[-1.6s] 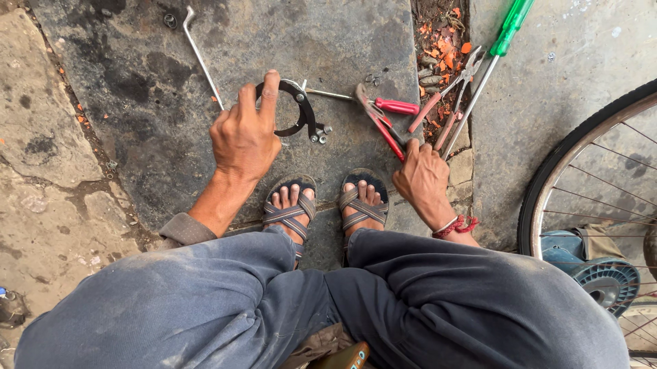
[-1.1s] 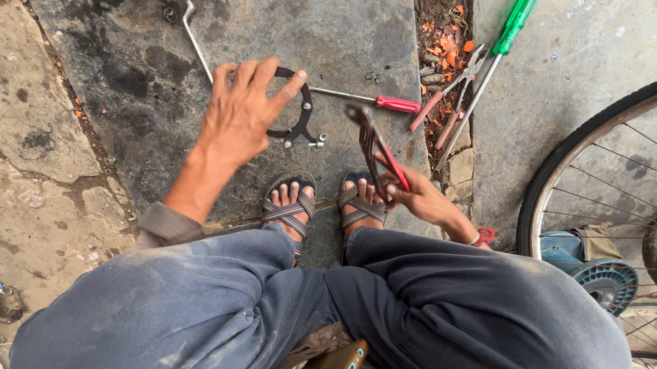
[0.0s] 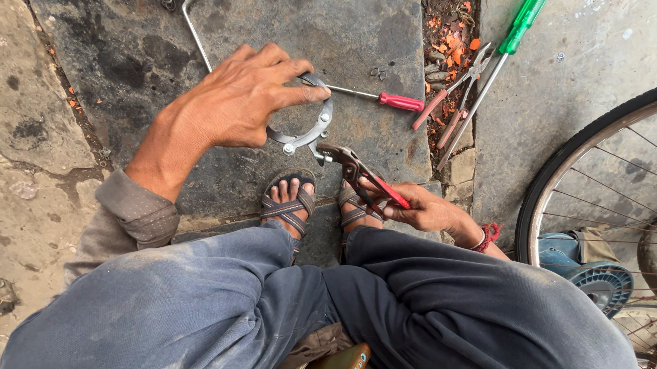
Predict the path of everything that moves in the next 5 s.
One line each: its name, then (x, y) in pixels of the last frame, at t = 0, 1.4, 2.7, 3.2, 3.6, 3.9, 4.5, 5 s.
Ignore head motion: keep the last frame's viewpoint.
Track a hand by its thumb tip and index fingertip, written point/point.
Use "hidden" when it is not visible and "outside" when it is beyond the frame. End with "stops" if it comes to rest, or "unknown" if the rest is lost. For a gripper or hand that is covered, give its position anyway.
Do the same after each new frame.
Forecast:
black bicycle brake caliper: (306, 123) (298, 88) (289, 105) (280, 119) (275, 131) (281, 105) (276, 92) (277, 85)
red-handled slip-joint pliers: (363, 176) (347, 151) (343, 162) (333, 166) (328, 171) (342, 165) (346, 157) (339, 144)
left hand: (260, 117)/(323, 95) (317, 107)/(282, 93) (271, 114)/(306, 64) (252, 110)/(302, 110) (239, 121)/(288, 117) (260, 157)/(300, 62) (323, 145)/(321, 90) (342, 114)/(349, 113)
right hand: (383, 213)/(363, 182) (348, 223)/(337, 216) (350, 240)/(337, 223) (346, 235)/(337, 223) (344, 241)/(335, 228) (347, 234)/(334, 216) (364, 234)/(338, 226) (358, 229)/(333, 222)

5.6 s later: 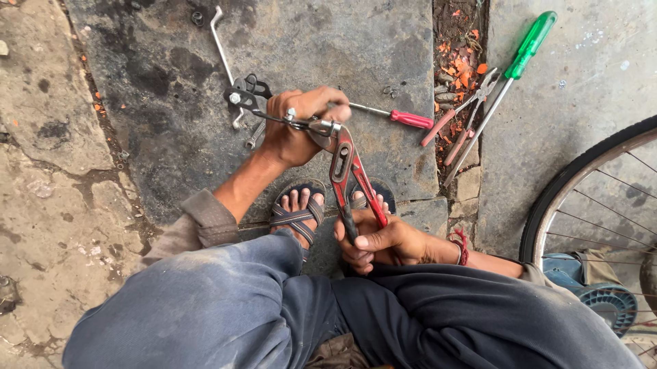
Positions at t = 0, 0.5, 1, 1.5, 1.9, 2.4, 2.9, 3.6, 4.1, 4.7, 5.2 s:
black bicycle brake caliper: (275, 111) (266, 115) (265, 118) (262, 115) (246, 125) (283, 146) (300, 152) (339, 111) (322, 119) stops
red-handled slip-joint pliers: (347, 169) (341, 172) (339, 175) (337, 176) (341, 181) (380, 144) (365, 133) stops
left hand: (344, 105)/(342, 106) (326, 94)/(329, 93) (321, 92)/(325, 91) (318, 88)/(323, 87) (338, 114)/(324, 95) (312, 95)/(310, 66) (332, 131)/(314, 79) (330, 159)/(314, 78) (319, 155)/(300, 90) (310, 147)/(290, 81) (310, 147)/(289, 76)
right hand: (360, 242)/(340, 238) (347, 239)/(331, 240) (343, 237)/(329, 239) (339, 237)/(326, 238) (365, 236)/(334, 210) (390, 174)/(400, 142) (350, 132)/(343, 130) (363, 132)/(363, 123) (358, 142)/(375, 102) (362, 148)/(365, 128) (351, 152)/(358, 130)

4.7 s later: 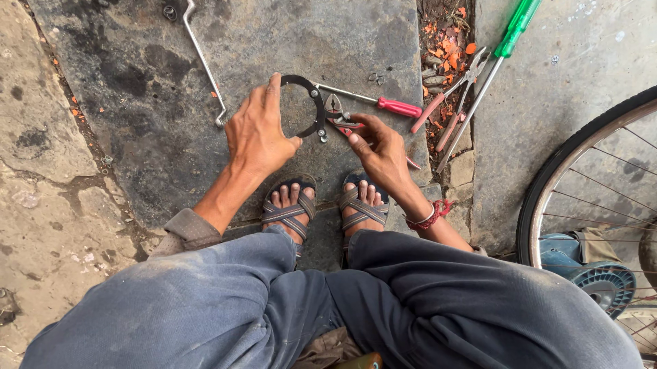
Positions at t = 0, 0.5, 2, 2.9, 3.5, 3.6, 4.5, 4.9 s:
black bicycle brake caliper: (306, 106) (309, 106) (319, 118) (325, 118) (322, 128) (321, 130) (313, 154) (312, 158)
left hand: (298, 140)/(272, 73) (299, 140)/(270, 68) (324, 153)/(288, 87) (322, 133)/(295, 99) (346, 166)/(324, 104) (347, 169)/(325, 105) (336, 184)/(313, 114) (333, 189)/(307, 119)
right hand: (351, 138)/(353, 117) (340, 142)/(346, 120) (347, 140)/(347, 127) (317, 148)/(318, 135) (314, 177)/(316, 156) (314, 179)/(316, 157) (332, 189)/(327, 170) (336, 190)/(324, 162)

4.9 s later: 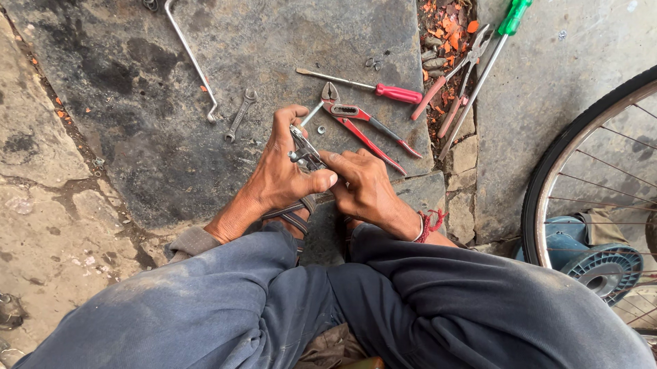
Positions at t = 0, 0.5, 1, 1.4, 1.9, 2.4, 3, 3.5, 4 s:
black bicycle brake caliper: (307, 150) (304, 144) (311, 123) (308, 115) (334, 124) (282, 146) outside (38, 136) outside
left hand: (331, 181)/(300, 109) (332, 170)/(286, 93) (331, 169)/(322, 117) (330, 157)/(289, 91) (323, 157)/(309, 100) (292, 190)/(251, 121) (63, 238)/outside (83, 145)/(51, 124) (24, 233)/outside
right hand: (334, 182)/(319, 153) (329, 177)/(319, 150) (312, 186)/(316, 134) (322, 178)/(328, 130) (317, 175)/(322, 143) (288, 199)/(269, 163) (303, 159)/(285, 135) (315, 40)/(284, 3) outside

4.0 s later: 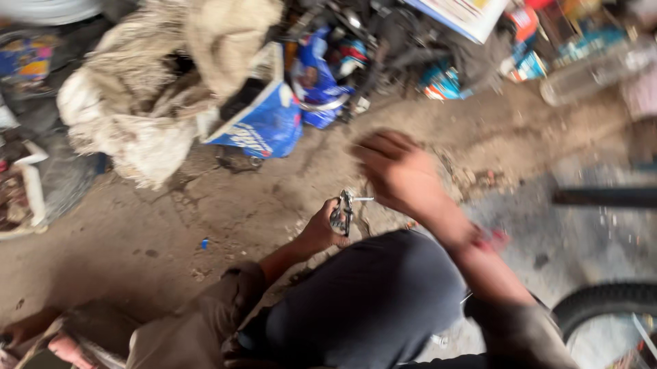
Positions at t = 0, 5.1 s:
right hand: (362, 169)/(353, 150) outside

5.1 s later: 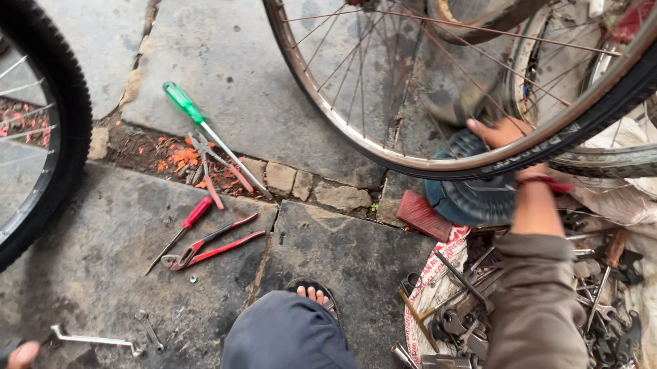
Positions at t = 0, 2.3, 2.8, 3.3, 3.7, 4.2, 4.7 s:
black bicycle brake caliper: hidden hidden (130, 264) (122, 283) outside outside outside
blue plastic spool: (474, 187) (281, 252) stops
brown oil bottle with nozzle: hidden hidden hidden outside (255, 271) (99, 282) (136, 301)
khaki cloth bag: (457, 103) (368, 282) (368, 282) (368, 282) hidden hidden hidden
right hand: (458, 127)/(491, 138) outside outside outside (244, 279)/(255, 245) (101, 313)/(94, 270) (138, 324)/(131, 289)

